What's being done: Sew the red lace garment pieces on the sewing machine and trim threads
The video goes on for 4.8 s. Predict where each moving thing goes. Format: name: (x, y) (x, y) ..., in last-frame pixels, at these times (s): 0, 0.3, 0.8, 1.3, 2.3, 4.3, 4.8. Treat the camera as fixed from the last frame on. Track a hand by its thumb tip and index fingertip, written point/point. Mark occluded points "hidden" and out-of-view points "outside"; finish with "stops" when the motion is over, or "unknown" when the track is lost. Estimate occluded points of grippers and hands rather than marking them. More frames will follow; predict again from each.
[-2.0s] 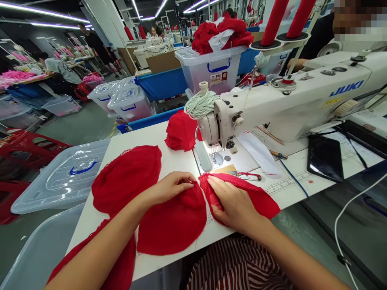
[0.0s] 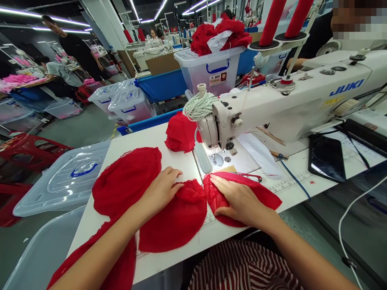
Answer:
red lace cup piece: (174, 217) (176, 218) (177, 221) (196, 218) (136, 142) stops
left hand: (182, 181)/(183, 177) (186, 187)/(188, 189) (197, 189)/(199, 193) (171, 216)/(189, 204) (91, 155)/(92, 151) (1, 279)/(6, 263) (112, 162)/(110, 158)
right hand: (217, 210)/(210, 182) (211, 215)/(207, 183) (198, 207)/(200, 185) (201, 198)/(196, 189) (187, 215)/(179, 212) (181, 227)/(175, 220) (185, 226)/(173, 229)

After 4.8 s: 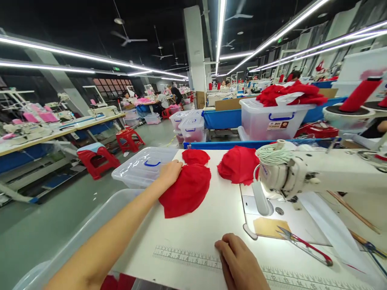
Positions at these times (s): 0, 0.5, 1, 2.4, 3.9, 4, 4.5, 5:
red lace cup piece: (185, 189) (194, 210) (238, 239) (247, 259) (262, 236) (246, 229) (243, 245) (249, 240)
left hand: (186, 166)/(185, 163) (217, 192)/(214, 195) (247, 207)/(239, 211) (259, 218)/(259, 220) (256, 203)/(250, 205) (239, 207)/(233, 208) (262, 207)/(252, 212) (263, 210)/(257, 210)
right hand: (226, 253)/(216, 248) (242, 270)/(229, 224) (268, 232)/(263, 236) (260, 235)/(257, 225) (276, 231)/(273, 222) (280, 237)/(277, 231) (280, 235)/(270, 219) (282, 222)/(275, 218)

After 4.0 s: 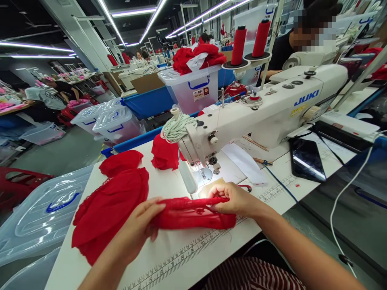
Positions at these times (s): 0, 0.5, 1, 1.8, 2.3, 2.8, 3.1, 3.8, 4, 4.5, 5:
red lace cup piece: (192, 213) (190, 235) (197, 222) (201, 240) (203, 243) (204, 236) (204, 237) (202, 239) stops
red-handled thread snips: (244, 188) (244, 188) (244, 188) (244, 188) (244, 188) (233, 189) (227, 193) (211, 198) (211, 198) (226, 194) (241, 182)
left hand: (169, 206)/(167, 209) (189, 193)/(186, 200) (193, 193)/(192, 194) (198, 206)/(198, 216) (198, 203)/(200, 207) (195, 198)/(194, 204) (195, 197)/(195, 207) (197, 200)/(201, 205) (197, 201)/(201, 207) (199, 203)/(201, 210) (199, 204)/(201, 207)
right hand: (211, 209)/(209, 204) (205, 212)/(199, 199) (209, 194)/(206, 192) (210, 196)/(206, 202) (202, 198)/(199, 203) (236, 190)/(235, 188) (226, 192)/(225, 195) (212, 199)/(209, 192) (211, 199)/(209, 194) (216, 194)/(217, 200) (243, 183)/(239, 180)

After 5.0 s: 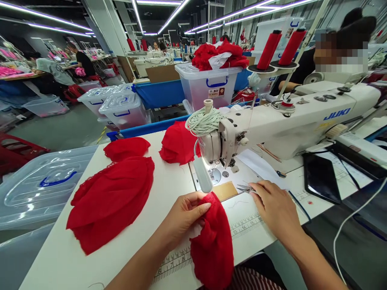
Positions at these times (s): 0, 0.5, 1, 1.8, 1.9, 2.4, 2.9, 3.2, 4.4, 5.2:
red lace cup piece: (212, 241) (207, 241) (208, 239) (217, 229) (217, 230) (216, 230) (215, 230) (213, 233) (215, 241) (215, 235)
red-handled thread snips: (249, 189) (250, 213) (246, 206) (236, 210) (231, 212) (225, 210) (224, 210) (224, 210) (219, 214) (231, 199)
left hand: (213, 205)/(213, 208) (207, 197)/(200, 209) (209, 196)/(206, 204) (211, 199)/(211, 203) (212, 199)/(212, 203) (212, 201)/(213, 206) (213, 201)/(212, 208) (212, 201)/(209, 212) (215, 212)/(216, 218) (215, 205)/(208, 205)
right hand: (256, 191)/(250, 186) (247, 203)/(245, 195) (242, 209)/(236, 205) (229, 213)/(231, 224) (225, 218)/(225, 225) (224, 214)/(229, 228) (223, 213)/(231, 228) (223, 215)/(227, 230) (226, 215)/(229, 236) (222, 199)/(225, 210)

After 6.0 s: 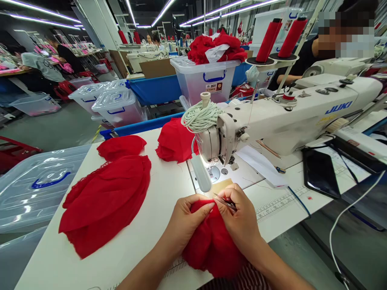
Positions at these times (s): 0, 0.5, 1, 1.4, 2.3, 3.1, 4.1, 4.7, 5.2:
red-handled thread snips: (227, 203) (214, 218) (229, 205) (236, 202) (227, 207) (227, 204) (236, 198) (239, 203) (235, 196)
left hand: (216, 203)/(216, 211) (218, 209)/(220, 212) (217, 208)/(217, 213) (216, 202)/(217, 208) (211, 198)/(213, 200) (211, 198)/(214, 196) (215, 202)/(219, 197) (216, 202)/(220, 199) (216, 204)/(221, 201)
right hand: (220, 198)/(220, 204) (219, 207)/(208, 207) (218, 201)/(214, 204) (225, 194)/(226, 204) (224, 209)/(230, 223) (224, 206)/(229, 220) (222, 202)/(224, 202) (229, 196)/(227, 198) (225, 193)/(228, 204)

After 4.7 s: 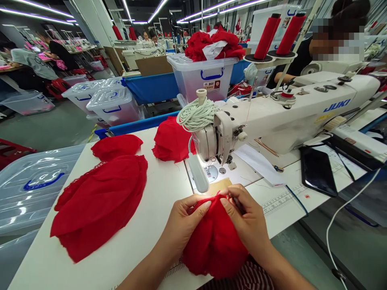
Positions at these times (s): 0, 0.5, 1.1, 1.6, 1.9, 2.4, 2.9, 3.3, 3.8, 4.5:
red lace cup piece: (215, 238) (216, 239) (216, 238) (217, 242) (219, 240) (216, 242) (217, 243) (219, 239) (206, 243) (219, 237)
red-handled thread snips: (237, 204) (233, 197) (239, 206) (233, 207) (233, 199) (226, 203) (217, 205) (259, 190) (274, 197) (274, 197)
left hand: (214, 203)/(218, 199) (214, 205)/(218, 201) (214, 204)/(219, 202) (209, 211)/(208, 211) (213, 212)/(215, 199) (205, 197)/(205, 206) (200, 193)/(201, 199) (207, 205)/(203, 205) (174, 234)/(189, 223) (216, 224)/(224, 233)
right hand: (226, 196)/(225, 198) (222, 193)/(226, 204) (224, 200)/(220, 196) (217, 202)/(222, 210) (217, 200)/(222, 211) (226, 203)/(218, 201) (224, 204)/(222, 211) (265, 192)/(260, 182) (210, 276)/(204, 268) (218, 237)/(219, 234)

